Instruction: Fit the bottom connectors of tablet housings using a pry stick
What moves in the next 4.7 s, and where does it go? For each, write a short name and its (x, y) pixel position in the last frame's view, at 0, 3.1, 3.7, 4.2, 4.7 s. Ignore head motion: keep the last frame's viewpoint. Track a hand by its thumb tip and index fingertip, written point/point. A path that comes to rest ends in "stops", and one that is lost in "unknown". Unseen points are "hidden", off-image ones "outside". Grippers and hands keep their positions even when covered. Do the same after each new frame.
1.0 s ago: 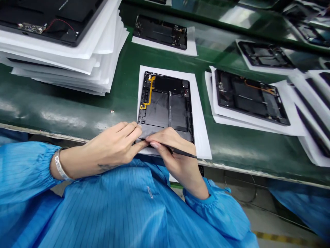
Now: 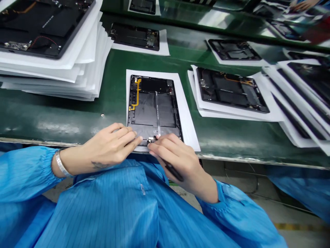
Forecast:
black pry stick: (169, 167) (129, 85) (163, 93) (185, 100) (229, 145)
black tablet housing on white sheet: (135, 37) (106, 30) (103, 28) (135, 17) (155, 111)
left hand: (131, 143)/(141, 140) (95, 21)/(90, 16) (91, 15)/(86, 11) outside (159, 160)/(164, 133)
right hand: (153, 153)/(146, 153) (116, 76)/(107, 87) (159, 84)/(142, 94) (182, 88)/(154, 104) (216, 138)/(202, 135)

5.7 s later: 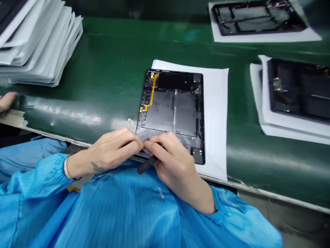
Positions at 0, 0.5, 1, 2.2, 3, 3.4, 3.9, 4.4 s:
black pry stick: (150, 162) (146, 160) (147, 168) (159, 161) hidden hidden (195, 169) (165, 178)
left hand: (135, 147)/(140, 152) (136, 141)/(138, 142) (133, 141)/(134, 143) (125, 151)/(133, 144) (137, 147)/(144, 132) (136, 146)/(143, 132) (128, 143)/(137, 124) (127, 145)/(138, 140)
right hand: (154, 146)/(141, 149) (152, 144)/(142, 151) (151, 148)/(140, 141) (148, 167)/(145, 133) (152, 149)/(141, 142) (142, 153)/(142, 149) (173, 151)/(163, 130) (154, 161)/(145, 152)

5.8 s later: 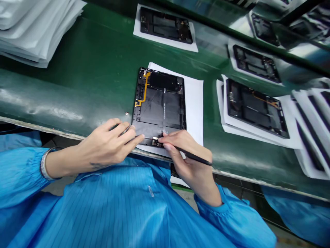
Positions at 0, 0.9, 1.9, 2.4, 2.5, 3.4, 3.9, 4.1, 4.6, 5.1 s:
black pry stick: (188, 154) (189, 147) (230, 104) (192, 104) (190, 104) (308, 196) (229, 166) (230, 168) (151, 143) (142, 144)
black tablet housing on white sheet: (160, 109) (151, 104) hidden outside stops
black tablet housing on white sheet: (165, 25) (165, 25) (165, 25) (165, 25) (167, 34) (174, 76) (159, 106) stops
left hand: (132, 142)/(142, 135) (126, 91)/(149, 70) unknown
right hand: (165, 143)/(159, 145) (173, 137)/(159, 134) (203, 99)/(184, 106) (178, 99)/(166, 110) (179, 98)/(166, 109) (261, 172)/(234, 162) (210, 155)/(193, 151) (200, 148)/(184, 142) (149, 133)/(139, 128) (144, 134)/(135, 139)

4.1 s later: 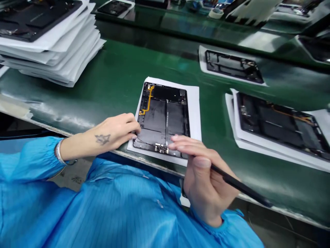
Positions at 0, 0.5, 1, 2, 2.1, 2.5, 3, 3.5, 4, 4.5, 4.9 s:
black pry stick: (224, 176) (154, 151) (146, 151) (137, 160) (136, 160) (158, 145) hidden hidden hidden (175, 178) (162, 174)
left hand: (135, 134)/(136, 135) (136, 135)/(137, 141) (135, 135)/(137, 136) (128, 139)/(133, 137) (126, 141)/(134, 137) (129, 141)/(135, 136) (135, 144)/(141, 130) (135, 143)/(141, 131) (134, 144)/(141, 130) (127, 140)/(139, 138) (125, 141)/(138, 138)
right hand: (197, 156)/(181, 149) (152, 141)/(143, 136) (148, 142)/(139, 146) (144, 147)/(134, 140) (142, 148)/(133, 140) (154, 149)/(148, 128) (152, 144)/(141, 137) (142, 147)/(141, 145) (145, 144)/(140, 139) (155, 164)/(149, 150) (152, 161)/(145, 148)

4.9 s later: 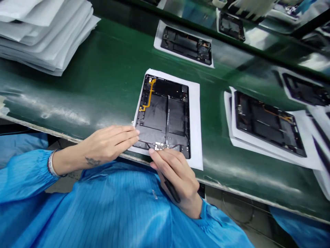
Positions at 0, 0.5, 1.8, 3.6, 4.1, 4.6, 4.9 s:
black pry stick: (165, 178) (185, 183) (185, 163) (206, 121) (202, 125) (195, 121) (274, 173)
black tablet housing on white sheet: (187, 45) (187, 45) (187, 45) (187, 45) (162, 23) (152, 14) (175, 60)
left hand: (124, 142)/(138, 139) (134, 145)/(144, 139) (142, 146)/(149, 141) unknown
right hand: (153, 162)/(147, 151) (164, 157)/(155, 151) (167, 153)/(159, 151) (196, 117)/(182, 120) (193, 120)/(179, 126) (189, 115)/(176, 120) (236, 157)/(209, 148)

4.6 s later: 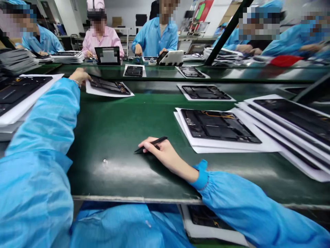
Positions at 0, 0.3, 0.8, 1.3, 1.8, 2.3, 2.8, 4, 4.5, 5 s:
black pry stick: (151, 145) (184, 172) (175, 197) (149, 172) (122, 193) (125, 192) (116, 197) hidden hidden hidden
black tablet housing on white sheet: (109, 86) (124, 109) (134, 147) stops
left hand: (105, 67)/(104, 64) (117, 111)/(118, 108) (106, 184)/(118, 167) (110, 166)/(117, 168) (109, 177)/(111, 176) (109, 174)/(110, 176) (103, 176)/(105, 177) (112, 183)/(118, 165) stops
right hand: (143, 142)/(140, 147) (163, 168)/(151, 165) (163, 188)/(148, 182) (139, 166)/(126, 164) (122, 178)/(115, 181) (121, 178)/(114, 180) (117, 183)/(109, 177) (128, 177)/(115, 173) (116, 182)/(117, 183) (113, 184)/(119, 187)

